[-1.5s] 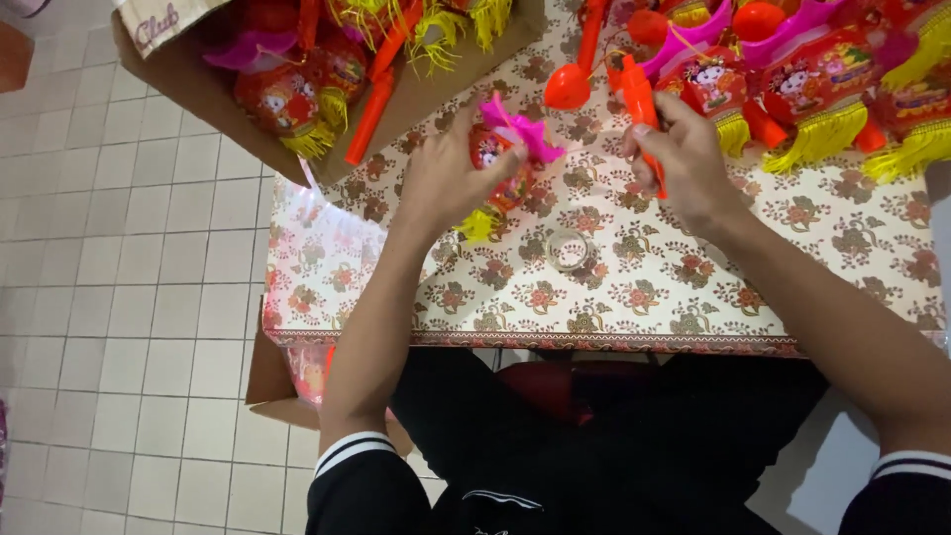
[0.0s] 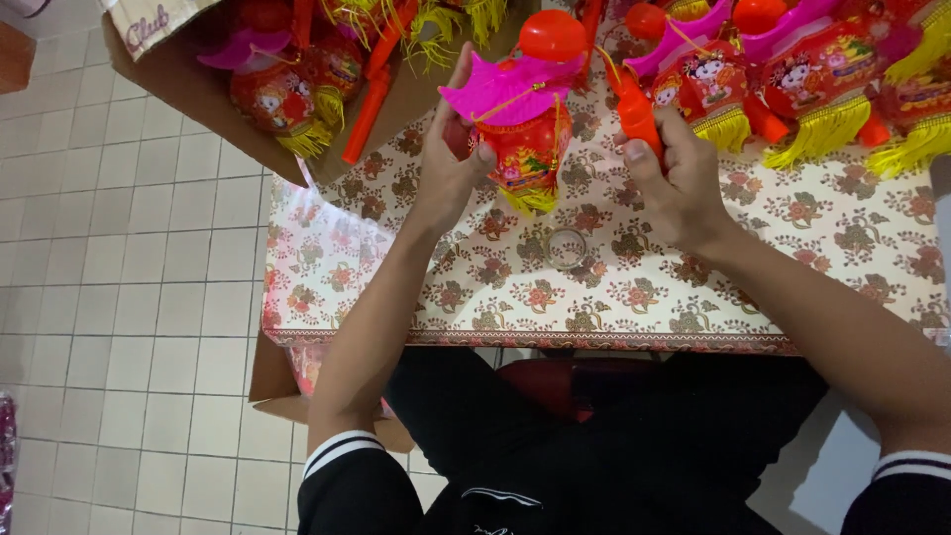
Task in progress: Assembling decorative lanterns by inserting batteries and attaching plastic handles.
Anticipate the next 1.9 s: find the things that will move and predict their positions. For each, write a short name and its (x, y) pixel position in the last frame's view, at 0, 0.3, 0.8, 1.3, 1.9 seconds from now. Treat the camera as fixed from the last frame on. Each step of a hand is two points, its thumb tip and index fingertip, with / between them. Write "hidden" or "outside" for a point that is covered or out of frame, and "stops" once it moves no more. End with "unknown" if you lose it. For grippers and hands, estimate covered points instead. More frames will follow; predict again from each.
red lantern with pink roof and yellow tassels: (522, 131) (497, 129) (458, 130) (440, 131) (440, 131)
orange-red plastic lantern handle: (640, 125) (629, 138) (606, 153) (594, 173) (576, 186)
left hand: (488, 151)/(467, 51) (497, 128)/(433, 36) (477, 163)/(462, 96) (575, 185)/(577, 141) (576, 200)/(562, 170)
right hand: (629, 147)/(626, 150) (614, 154)/(611, 146) (608, 152)/(605, 152) (596, 179)/(596, 171) (583, 197)/(581, 171)

